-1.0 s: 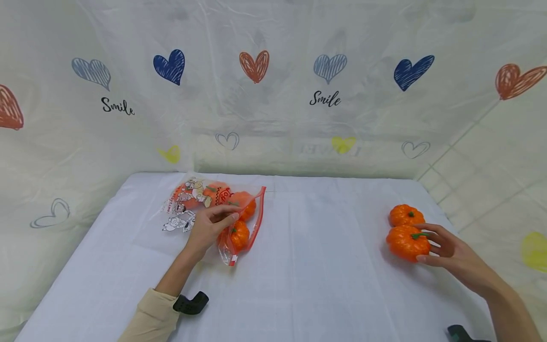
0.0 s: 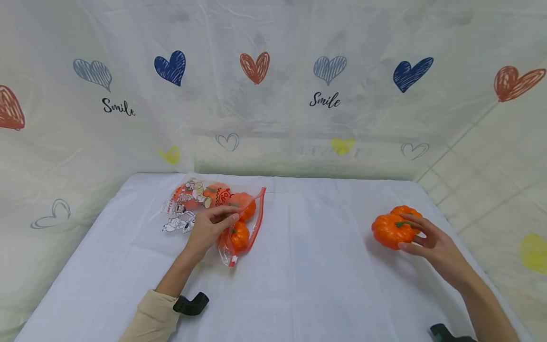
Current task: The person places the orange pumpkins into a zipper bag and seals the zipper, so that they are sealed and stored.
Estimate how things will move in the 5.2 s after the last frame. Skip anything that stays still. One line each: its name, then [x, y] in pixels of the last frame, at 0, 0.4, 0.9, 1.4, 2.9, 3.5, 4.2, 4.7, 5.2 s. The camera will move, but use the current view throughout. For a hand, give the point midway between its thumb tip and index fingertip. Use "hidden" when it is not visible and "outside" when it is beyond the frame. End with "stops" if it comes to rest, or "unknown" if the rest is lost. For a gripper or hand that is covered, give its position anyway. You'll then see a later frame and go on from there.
small orange pumpkin: [393, 231] [380, 230] [364, 228] [346, 228] [297, 231] [287, 231] [277, 233] [270, 237] [264, 239]
right hand: [409, 229] [396, 228] [382, 226] [363, 227] [312, 229] [301, 229] [290, 230] [284, 233] [278, 235]

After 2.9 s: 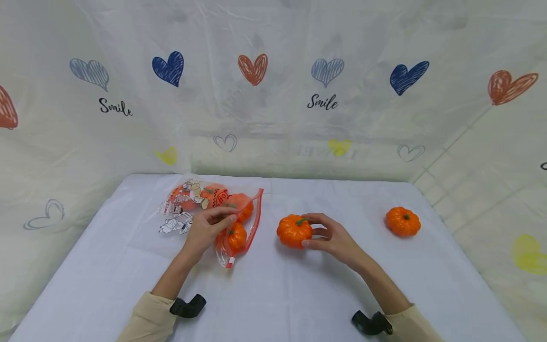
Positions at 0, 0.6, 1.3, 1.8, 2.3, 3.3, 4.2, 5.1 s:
small orange pumpkin: [294, 232] [285, 232] [274, 234] [267, 238] [261, 240] [252, 239] [244, 238] [242, 237]
right hand: [309, 230] [299, 230] [288, 231] [281, 234] [275, 236] [266, 237] [257, 236] [261, 238]

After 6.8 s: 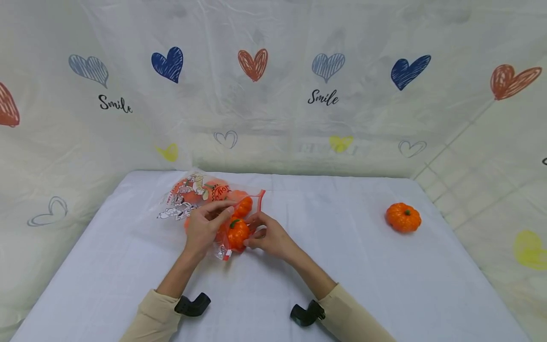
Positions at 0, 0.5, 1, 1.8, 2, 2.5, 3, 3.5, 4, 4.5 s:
right hand: [251, 234] [248, 234] [259, 228] [292, 219] [298, 219] [314, 214] [330, 212] [343, 210] [357, 210] [374, 206]

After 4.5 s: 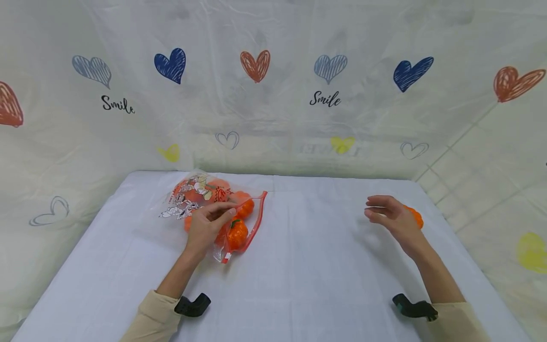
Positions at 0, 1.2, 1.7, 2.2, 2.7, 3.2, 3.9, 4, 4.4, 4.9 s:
small orange pumpkin: [411, 218] [411, 218] [411, 218] [411, 218] [406, 219] [403, 221] [387, 216] [383, 216] [369, 216] [357, 217]
right hand: [375, 208] [414, 205] [425, 208] [424, 213] [420, 217] [418, 217] [401, 216] [397, 216] [382, 216] [371, 216]

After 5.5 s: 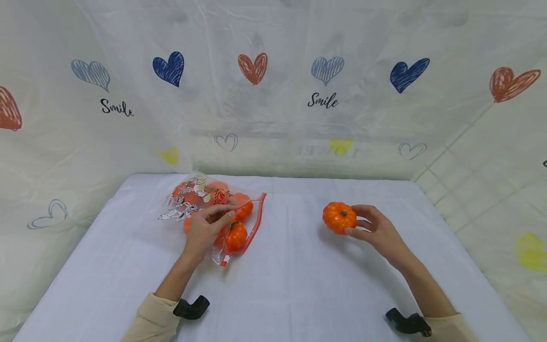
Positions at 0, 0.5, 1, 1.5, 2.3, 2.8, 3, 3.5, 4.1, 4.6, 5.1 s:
small orange pumpkin: [339, 218] [323, 221] [306, 225] [291, 227] [275, 232] [265, 237] [262, 239] [257, 241] [251, 242] stops
right hand: [356, 218] [340, 223] [322, 225] [306, 228] [290, 231] [280, 235] [278, 237] [272, 239] [265, 240] stops

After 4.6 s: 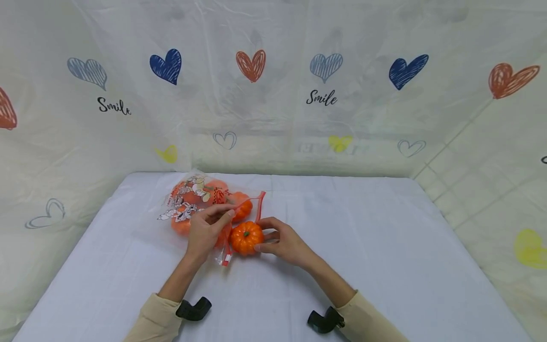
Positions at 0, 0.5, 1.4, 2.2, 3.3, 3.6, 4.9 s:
small orange pumpkin: [247, 238] [246, 239] [240, 239] [235, 238] stops
left hand: [241, 210] [240, 209] [239, 208] [239, 209] [242, 210] [241, 210] [239, 234]
right hand: [262, 236] [262, 239] [257, 240] [249, 239] [246, 238] [247, 237] [278, 207]

